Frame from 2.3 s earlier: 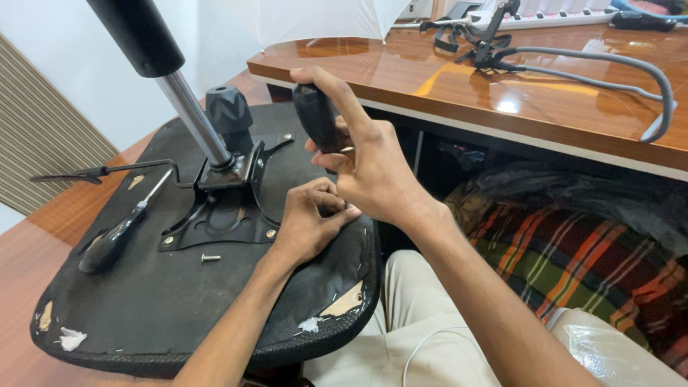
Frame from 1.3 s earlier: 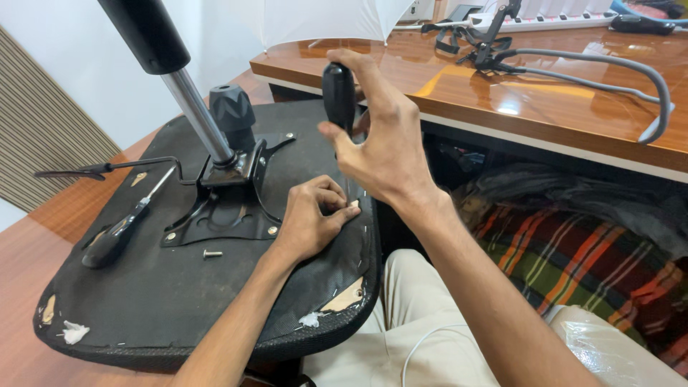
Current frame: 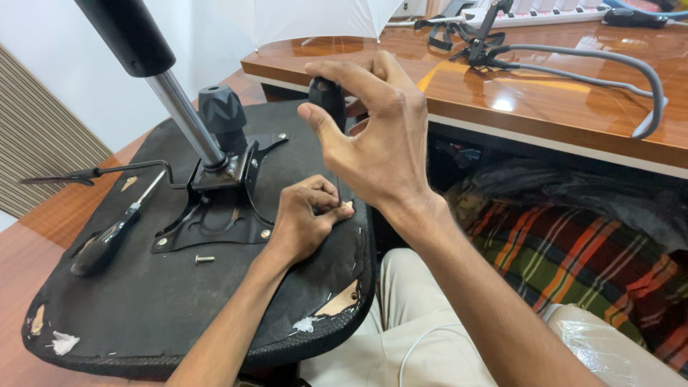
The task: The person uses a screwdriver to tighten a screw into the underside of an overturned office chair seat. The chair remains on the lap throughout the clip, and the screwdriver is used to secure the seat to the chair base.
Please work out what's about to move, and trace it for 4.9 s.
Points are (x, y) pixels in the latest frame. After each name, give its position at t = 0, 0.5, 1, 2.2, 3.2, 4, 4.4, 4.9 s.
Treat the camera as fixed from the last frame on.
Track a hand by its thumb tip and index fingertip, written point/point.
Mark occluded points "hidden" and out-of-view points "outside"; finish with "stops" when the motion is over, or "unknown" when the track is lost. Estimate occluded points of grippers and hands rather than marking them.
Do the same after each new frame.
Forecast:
black-handled screwdriver: (330, 116) (333, 114) (338, 99) (343, 122) (337, 120) (335, 128) (340, 138) (333, 143)
right hand: (302, 109)/(309, 64) (301, 107)/(319, 66) (318, 108)/(319, 54) (321, 102)/(336, 56) (323, 105)/(322, 53) (336, 101)/(315, 70) (324, 104)/(315, 72) (318, 111)/(307, 92)

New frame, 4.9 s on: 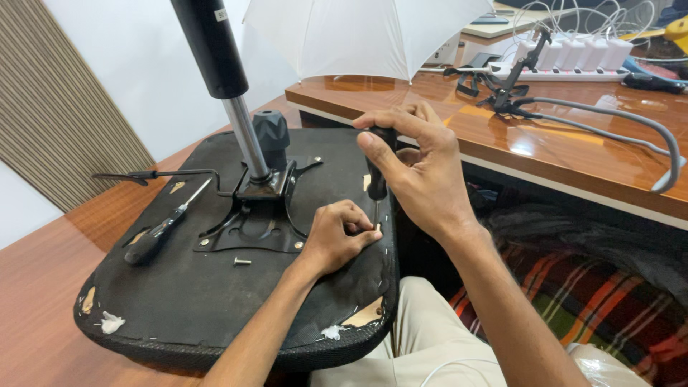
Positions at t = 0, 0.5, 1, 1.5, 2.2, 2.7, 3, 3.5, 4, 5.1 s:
black-handled screwdriver: (377, 172) (382, 164) hidden hidden hidden hidden (374, 168) (371, 139) (375, 190) (375, 176)
left hand: (376, 236)/(371, 229) (337, 250)/(332, 214) (267, 185)/(310, 138) (261, 165)/(300, 122) (203, 163)/(253, 115) (232, 150)/(276, 112) (227, 154)/(274, 114) (257, 207)/(287, 165) (222, 176)/(261, 133) (183, 196)/(237, 144)
right hand: (368, 143)/(360, 126) (393, 133)/(367, 119) (379, 202)/(372, 202) (398, 151)/(386, 143) (383, 159)/(370, 145) (378, 146)/(360, 132) (376, 136)/(356, 123) (380, 146)/(366, 129) (378, 148)/(371, 137) (378, 141)/(367, 130)

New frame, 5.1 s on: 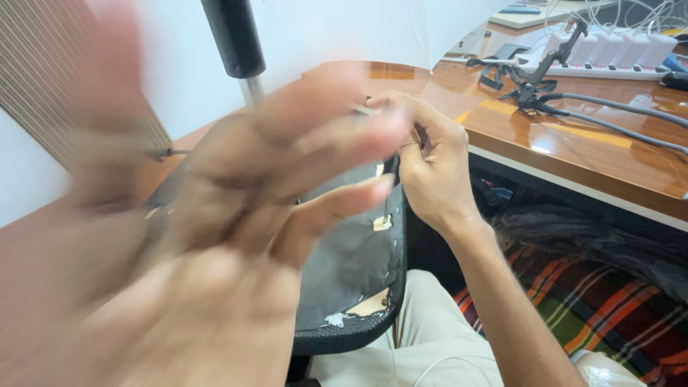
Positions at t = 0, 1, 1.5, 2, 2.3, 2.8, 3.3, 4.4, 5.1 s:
black-handled screwdriver: (391, 163) (384, 152) (394, 154) (387, 159) (379, 158) (390, 159) (394, 157) (391, 151) (398, 152)
left hand: (197, 171)/(253, 120) (384, 223)/(379, 217) stops
right hand: (396, 127)/(386, 114) (370, 130)/(370, 103) (387, 120)/(384, 102) (382, 122)/(365, 110) (379, 122)/(356, 109) (375, 114)/(370, 104) (382, 112)/(376, 110) (396, 101)/(371, 106) (404, 107)/(384, 101)

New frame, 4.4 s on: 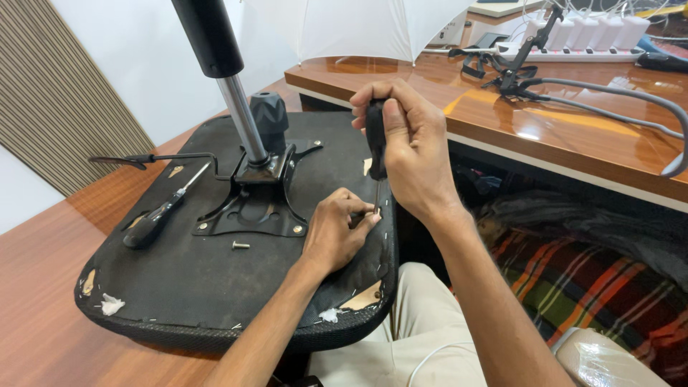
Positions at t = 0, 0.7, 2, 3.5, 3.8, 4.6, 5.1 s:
right hand: (379, 96)/(355, 102) (387, 102)/(368, 97) (373, 102)/(366, 97) (347, 117)/(364, 97) (364, 105)/(367, 79) (360, 118)/(367, 80) (355, 121)/(364, 83)

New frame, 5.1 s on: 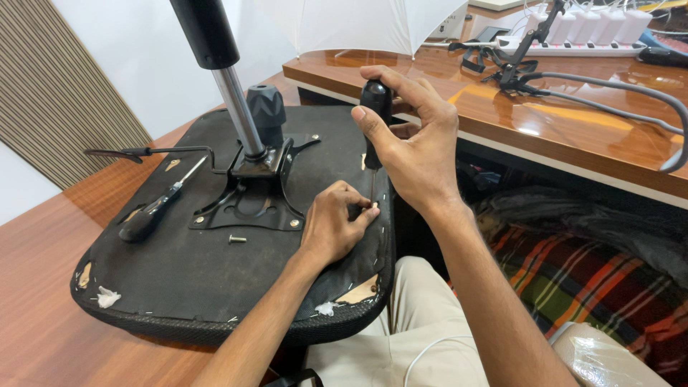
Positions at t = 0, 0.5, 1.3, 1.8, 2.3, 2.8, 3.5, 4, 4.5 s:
right hand: (353, 113)/(362, 74) (346, 116)/(354, 77) (351, 115)/(360, 74) (368, 111)/(368, 72) (368, 113)/(365, 71) (354, 113)/(365, 77) (368, 123)/(351, 72) (362, 111)/(357, 87) (368, 114)/(360, 85)

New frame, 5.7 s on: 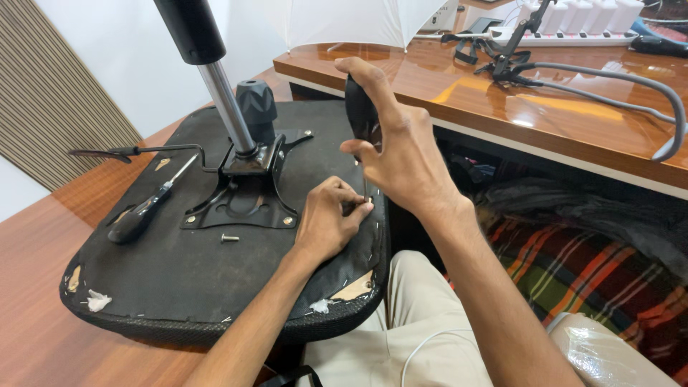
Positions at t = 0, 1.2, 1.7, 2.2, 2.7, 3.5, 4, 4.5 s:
right hand: (347, 149)/(347, 61) (352, 159)/(347, 63) (343, 156)/(358, 52) (335, 164)/(343, 60) (338, 166)/(340, 62) (345, 166)/(347, 64) (341, 165)/(359, 64) (348, 165)/(360, 66)

